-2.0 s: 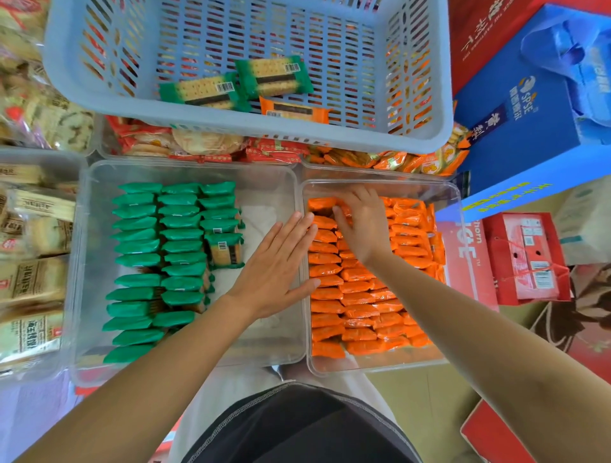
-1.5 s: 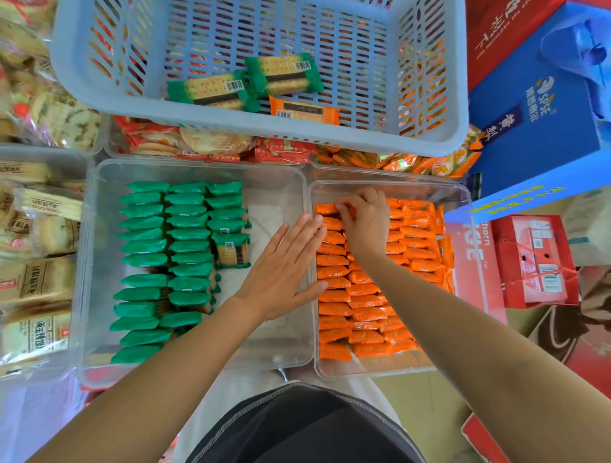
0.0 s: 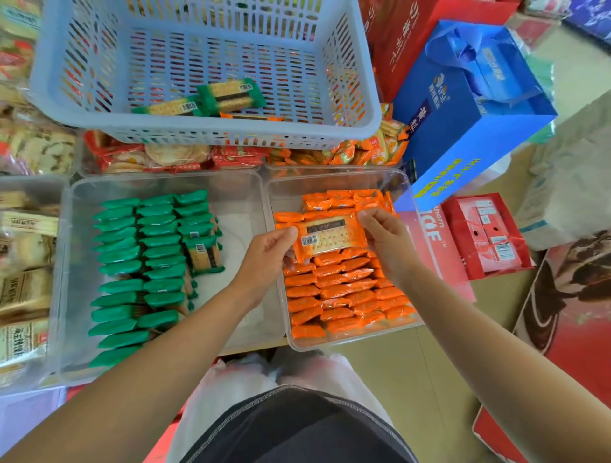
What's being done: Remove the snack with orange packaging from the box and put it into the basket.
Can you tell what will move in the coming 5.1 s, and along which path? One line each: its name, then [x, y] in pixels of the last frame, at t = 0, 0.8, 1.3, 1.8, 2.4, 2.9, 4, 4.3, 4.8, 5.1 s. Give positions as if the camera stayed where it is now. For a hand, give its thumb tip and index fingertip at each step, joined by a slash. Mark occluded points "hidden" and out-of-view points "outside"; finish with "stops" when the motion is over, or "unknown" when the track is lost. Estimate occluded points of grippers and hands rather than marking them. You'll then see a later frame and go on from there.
orange cracker packet: [327, 236] [331, 239] [328, 236] [317, 225] [298, 200] [286, 203] [287, 209] stops
orange cracker packet: [345, 326] [345, 326] [345, 326] [345, 326] [345, 326] [345, 326] [345, 326] [345, 326] [355, 315] [365, 291]
left hand: [294, 227]/[310, 242] [319, 258]/[310, 225] [298, 224]/[317, 243] [306, 241]/[300, 212] [288, 252]/[273, 213] [288, 252]/[274, 212] [321, 321]/[310, 279] [323, 323]/[327, 295] [331, 327]/[324, 319] [334, 319]/[325, 313]
right hand: [358, 212]/[352, 220] [358, 212]/[351, 220] [356, 218]/[360, 223] [339, 214]/[337, 211] [295, 206]/[291, 195] [300, 221]/[293, 207] [349, 319]/[355, 315] [354, 321]/[358, 321] [366, 306]/[372, 310] [389, 281]/[397, 283]

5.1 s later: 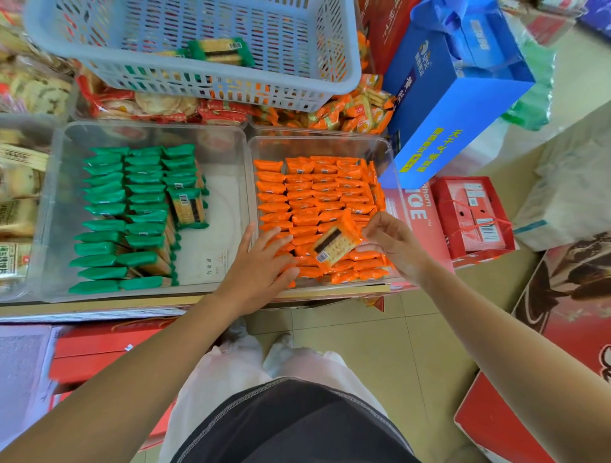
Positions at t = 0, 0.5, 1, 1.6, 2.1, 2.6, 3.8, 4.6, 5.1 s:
orange cracker packet: [335, 243] [329, 245] [329, 252] [332, 246] [331, 241] [331, 243] [316, 278] stops
left hand: [301, 264]/[297, 265] [317, 247]/[320, 233] [312, 250]/[317, 234] [321, 259]/[311, 214] [310, 237]/[319, 262] [324, 251]/[313, 226] [290, 278]/[291, 253] [297, 290]/[294, 283] [296, 287]/[293, 282]
right hand: [359, 235]/[366, 236] [358, 234]/[359, 238] [358, 232]/[359, 235] [365, 231]/[370, 237] [363, 228]/[363, 231] [365, 217]/[350, 221] [323, 273]/[311, 268] [313, 268]/[315, 264] [323, 269]/[322, 269]

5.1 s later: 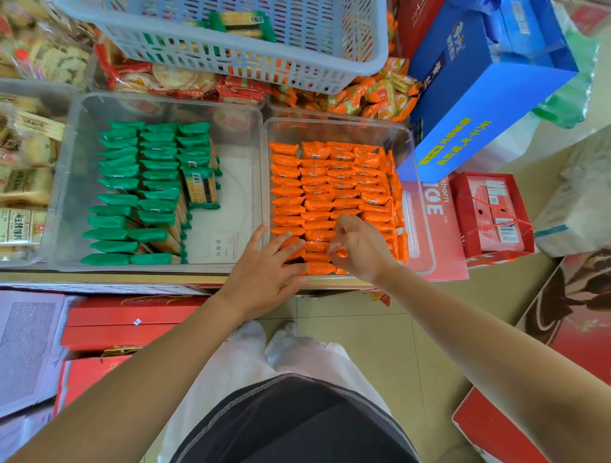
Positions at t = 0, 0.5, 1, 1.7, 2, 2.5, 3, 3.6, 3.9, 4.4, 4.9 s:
orange cracker packet: [318, 257] [331, 242] [334, 226] [337, 215] [339, 214] [317, 89] [274, 27] [267, 42] stops
left hand: [305, 274]/[302, 270] [306, 262]/[308, 257] [328, 231]/[330, 221] [319, 243]/[311, 199] [317, 237]/[311, 197] [252, 110]/[260, 90] [218, 91]/[232, 30] [250, 119]/[266, 78] [289, 217]/[301, 198] [290, 243]/[293, 218] [289, 240]/[293, 213]
right hand: [333, 258]/[332, 258] [353, 233]/[355, 230] [356, 207]/[347, 192] [364, 204]/[360, 190] [364, 203]/[358, 193] [353, 79]/[350, 63] [300, 17]/outside [296, 35]/[285, 32] [316, 195]/[313, 196] [327, 261]/[324, 250] [332, 238]/[332, 237]

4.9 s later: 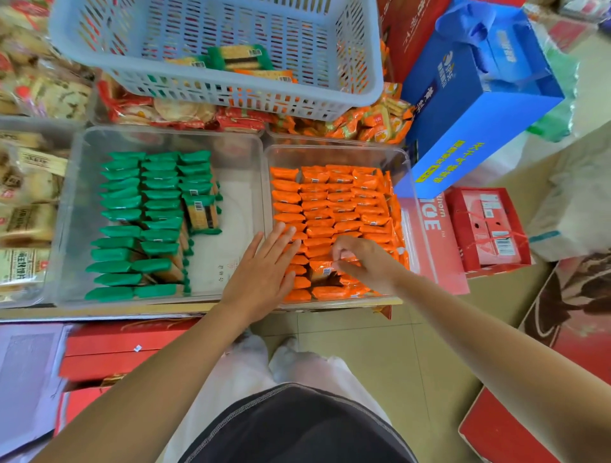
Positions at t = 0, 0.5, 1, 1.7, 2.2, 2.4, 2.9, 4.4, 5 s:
orange cracker packet: [323, 267] [321, 274] [349, 233] [358, 249] [354, 243] [352, 242] [344, 258] [323, 278] [323, 278]
orange cracker packet: hidden hidden hidden hidden hidden hidden hidden [323, 266] [342, 236]
left hand: [294, 266]/[296, 238] [301, 283]/[302, 256] [333, 249]/[327, 243] [337, 278]/[337, 229] [325, 241]/[334, 257] [324, 244]/[333, 239] [312, 278]/[314, 249] [310, 288]/[305, 281] [312, 287]/[305, 279]
right hand: [336, 263]/[335, 262] [330, 269]/[330, 269] [380, 228]/[387, 228] [383, 230]/[394, 242] [390, 233]/[382, 237] [387, 230]/[379, 233] [362, 253]/[362, 239] [333, 268]/[333, 266] [368, 229]/[371, 227]

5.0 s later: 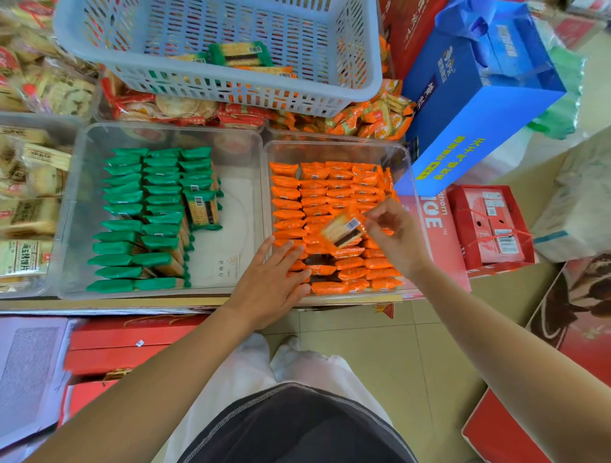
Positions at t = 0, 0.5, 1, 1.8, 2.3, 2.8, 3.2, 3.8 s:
orange cracker packet: [340, 230] [347, 228] [347, 245] [342, 232] [341, 237] [335, 249] [328, 255] [319, 262]
left hand: [310, 281]/[303, 274] [315, 241]/[308, 230] [304, 237]/[313, 234] [315, 231]/[323, 238] [324, 245]/[321, 229] [302, 278]/[301, 256] [304, 276]/[298, 255] [300, 272]/[293, 259]
right hand: [366, 223]/[369, 221] [377, 222]/[382, 224] [369, 224]/[368, 237] [376, 219]/[379, 232] [373, 205]/[356, 223] [344, 249]/[339, 234] [339, 256]/[333, 243] [325, 268]/[325, 266]

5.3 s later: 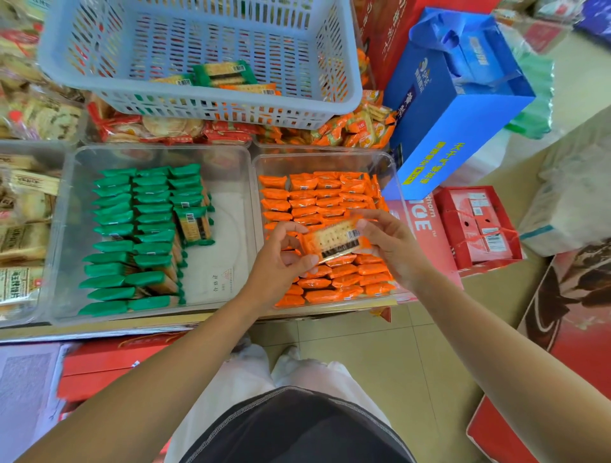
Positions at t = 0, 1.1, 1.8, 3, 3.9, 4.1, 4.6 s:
orange cracker packet: [335, 240] [335, 247] [335, 251] [312, 258] [316, 259] hidden hidden
orange cracker packet: [309, 249] [309, 249] [309, 249] [309, 249] [325, 232] [332, 244] [338, 253]
left hand: [317, 255]/[307, 231] [316, 257]/[324, 260] [318, 274]/[311, 237] [295, 280]/[288, 261] [312, 236]/[295, 218] [324, 251]/[315, 233] [335, 272]/[322, 236]
right hand: [358, 222]/[351, 219] [371, 234]/[361, 232] [351, 239]/[355, 226] [319, 248]/[318, 242] [356, 226]/[356, 231] [361, 225]/[360, 228] [370, 233]/[365, 237]

